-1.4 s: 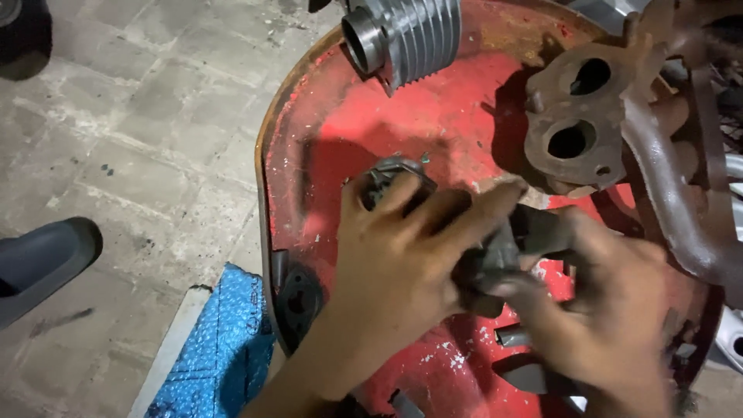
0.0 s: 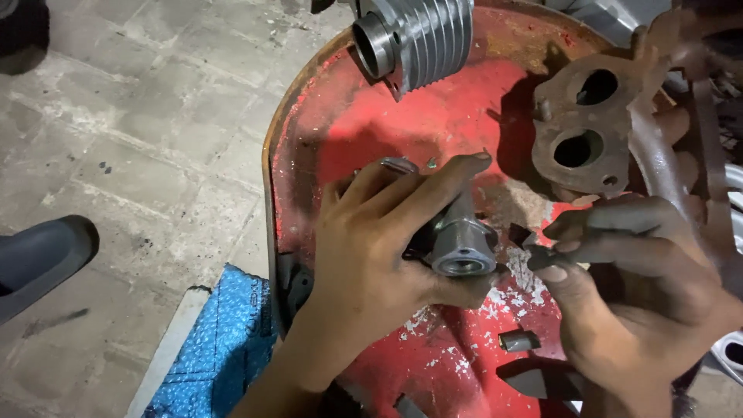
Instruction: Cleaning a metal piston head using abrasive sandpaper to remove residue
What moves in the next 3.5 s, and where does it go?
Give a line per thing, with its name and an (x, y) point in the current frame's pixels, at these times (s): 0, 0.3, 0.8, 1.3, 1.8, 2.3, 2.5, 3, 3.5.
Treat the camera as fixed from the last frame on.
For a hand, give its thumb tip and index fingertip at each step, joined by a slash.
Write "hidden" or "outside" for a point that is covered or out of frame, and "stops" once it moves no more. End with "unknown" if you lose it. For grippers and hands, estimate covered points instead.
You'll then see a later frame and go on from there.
grey metal piston part: (455, 230) (457, 227) (461, 225) (470, 226) (467, 229) stops
small dark sandpaper piece: (535, 248) (514, 262) (517, 269) (507, 261) (494, 269) (491, 275) (480, 272) (482, 272) (503, 270)
left hand: (512, 289)/(475, 166) (512, 281)/(477, 157) (519, 278)/(474, 156) (523, 267)/(490, 167) (524, 278)/(488, 168) (521, 275)/(487, 172) (511, 265)/(485, 170) (512, 282)/(485, 169) (524, 283)/(482, 165)
right hand: (543, 253)/(568, 253) (519, 252)/(546, 249) (527, 259)/(547, 249) (513, 257)/(544, 252) (507, 268)/(518, 220) (507, 266)/(515, 228) (502, 260)/(510, 231) (499, 265)/(505, 226) (518, 267)/(508, 217)

